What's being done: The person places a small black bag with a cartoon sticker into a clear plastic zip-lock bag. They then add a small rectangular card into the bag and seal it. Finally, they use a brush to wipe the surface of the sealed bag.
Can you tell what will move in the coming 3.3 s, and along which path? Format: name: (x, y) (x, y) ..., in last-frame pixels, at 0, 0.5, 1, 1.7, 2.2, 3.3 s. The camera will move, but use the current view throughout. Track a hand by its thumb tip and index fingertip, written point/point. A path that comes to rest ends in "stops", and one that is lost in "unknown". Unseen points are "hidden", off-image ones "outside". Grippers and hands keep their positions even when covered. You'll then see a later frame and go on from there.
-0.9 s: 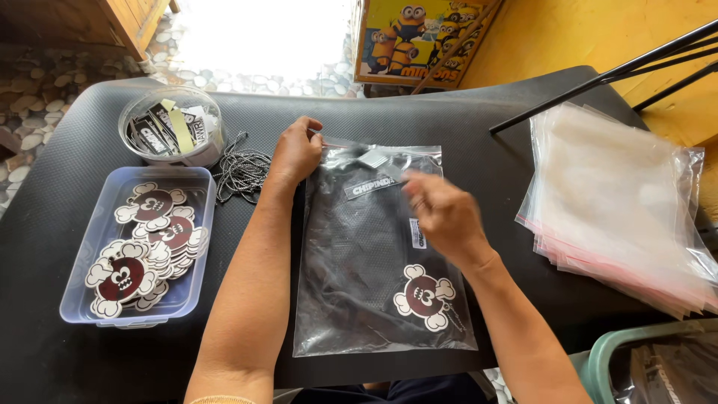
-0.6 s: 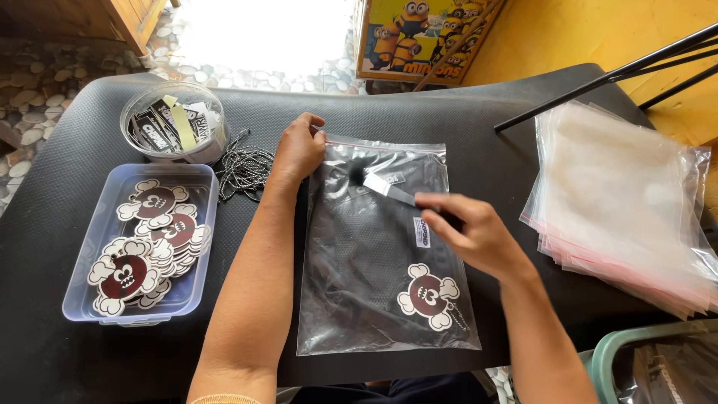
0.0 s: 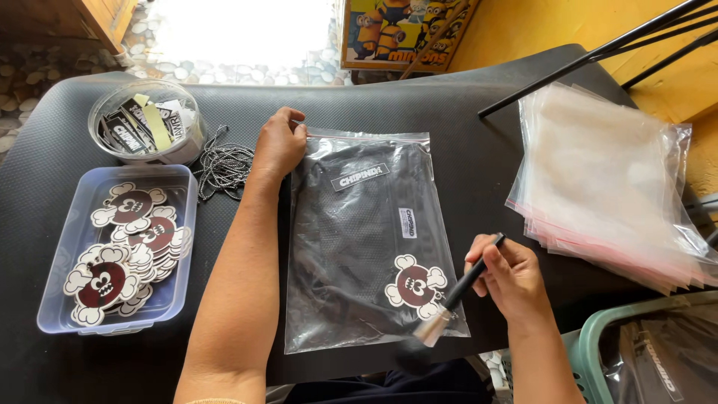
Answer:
black makeup brush: (451, 303) (488, 202) (423, 257) (481, 161) (480, 168) hidden
clear zip-lock bag containing black pouch with cartoon tag: (370, 239) (371, 240) (371, 239) (373, 237) (374, 237) (428, 241)
left hand: (303, 128)/(304, 119) (304, 128)/(305, 121) (305, 129)/(307, 121) (304, 128)/(306, 121) (304, 126)/(306, 117) (324, 123)/(323, 116)
right hand: (490, 247)/(468, 258) (525, 162)/(514, 168) (462, 226)/(445, 235) (492, 183)/(496, 178) (439, 216)/(446, 208) (469, 213)/(464, 178)

